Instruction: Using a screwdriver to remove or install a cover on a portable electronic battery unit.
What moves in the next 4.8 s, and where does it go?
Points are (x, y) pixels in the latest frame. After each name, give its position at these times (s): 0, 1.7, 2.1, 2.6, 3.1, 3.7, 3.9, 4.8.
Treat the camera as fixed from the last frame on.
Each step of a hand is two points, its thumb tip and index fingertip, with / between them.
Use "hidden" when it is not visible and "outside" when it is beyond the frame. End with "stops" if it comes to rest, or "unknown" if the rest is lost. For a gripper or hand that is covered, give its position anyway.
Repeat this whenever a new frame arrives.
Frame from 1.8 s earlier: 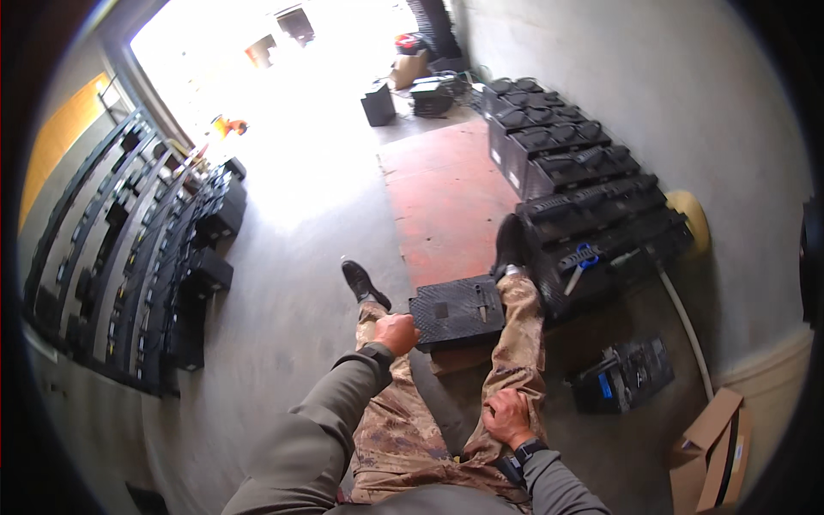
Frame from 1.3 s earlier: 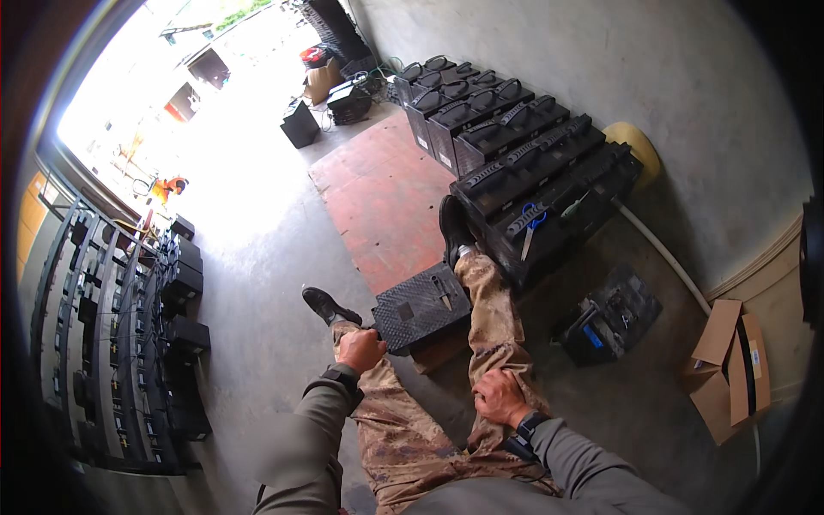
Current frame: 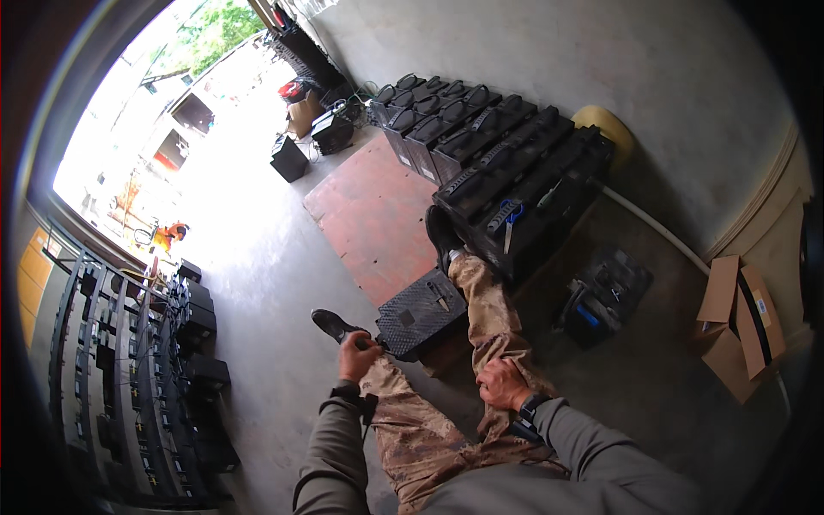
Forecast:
orange and black screwdriver: hidden (654, 304) (647, 302) (644, 298) (617, 281) (468, 273) (467, 264) (473, 264)
left hand: (379, 348)/(370, 336) (483, 373)/(477, 362) (483, 377)/(476, 365) stops
right hand: (484, 388)/(483, 384) (657, 305)/(666, 291) (648, 304)/(658, 290) (645, 299)/(655, 285) (629, 286)/(635, 268) (482, 272)/(485, 257) (482, 266)/(486, 250) (492, 264)/(494, 251)

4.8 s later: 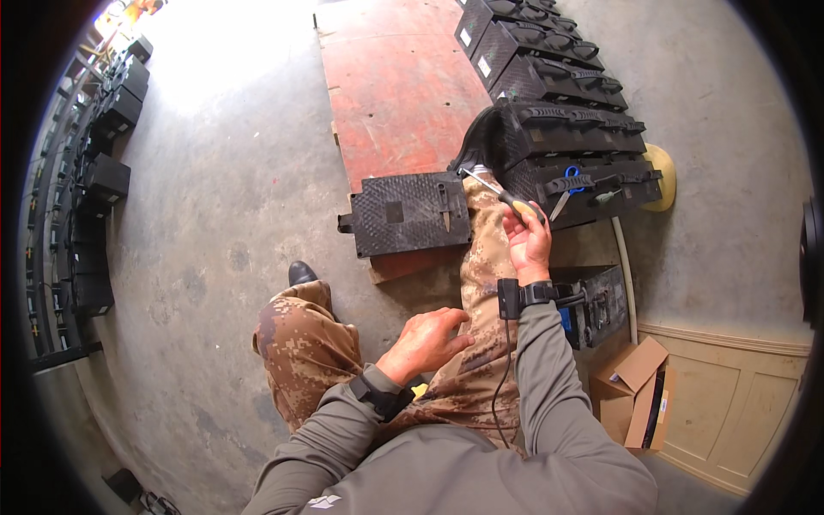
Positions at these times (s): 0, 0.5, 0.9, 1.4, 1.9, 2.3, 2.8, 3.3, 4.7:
orange and black screwdriver: (512, 202) (512, 202) (510, 201) (507, 184) (476, 157) stops
right hand: (525, 213)/(531, 201) (525, 214)/(531, 201) (524, 212)/(530, 200) (514, 187)/(520, 176) (513, 195)/(518, 182) (544, 299)/(548, 290) (575, 268)/(580, 251) (534, 159)/(540, 143) (477, 157)/(477, 140)

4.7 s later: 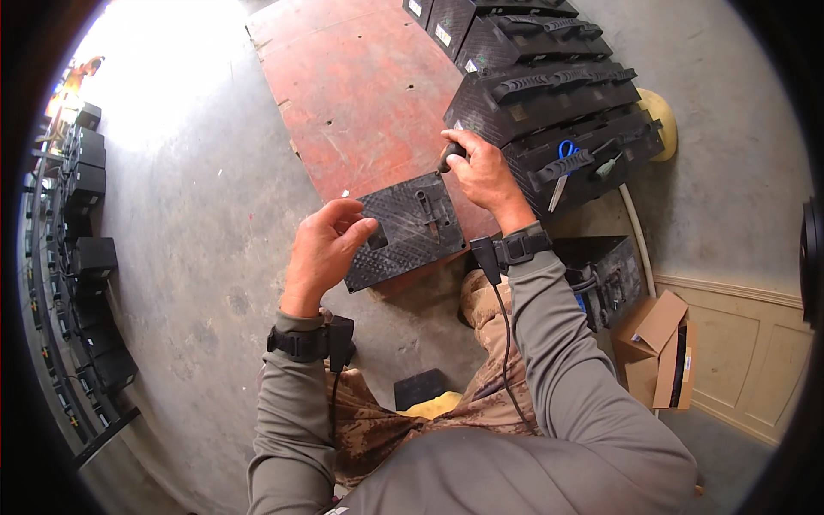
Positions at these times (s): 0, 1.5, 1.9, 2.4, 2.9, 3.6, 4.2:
left hand: (370, 222)/(359, 212) (477, 268)/(481, 267) (424, 222)/(427, 219) (389, 205)/(393, 201) (407, 236)/(396, 224) (411, 241)/(394, 228) unknown
right hand: (451, 158)/(447, 136) (458, 136)/(457, 119) (456, 154)/(446, 134) (454, 150)/(452, 129) (448, 153)/(452, 125) (451, 153)/(454, 130) (454, 150)/(458, 126)

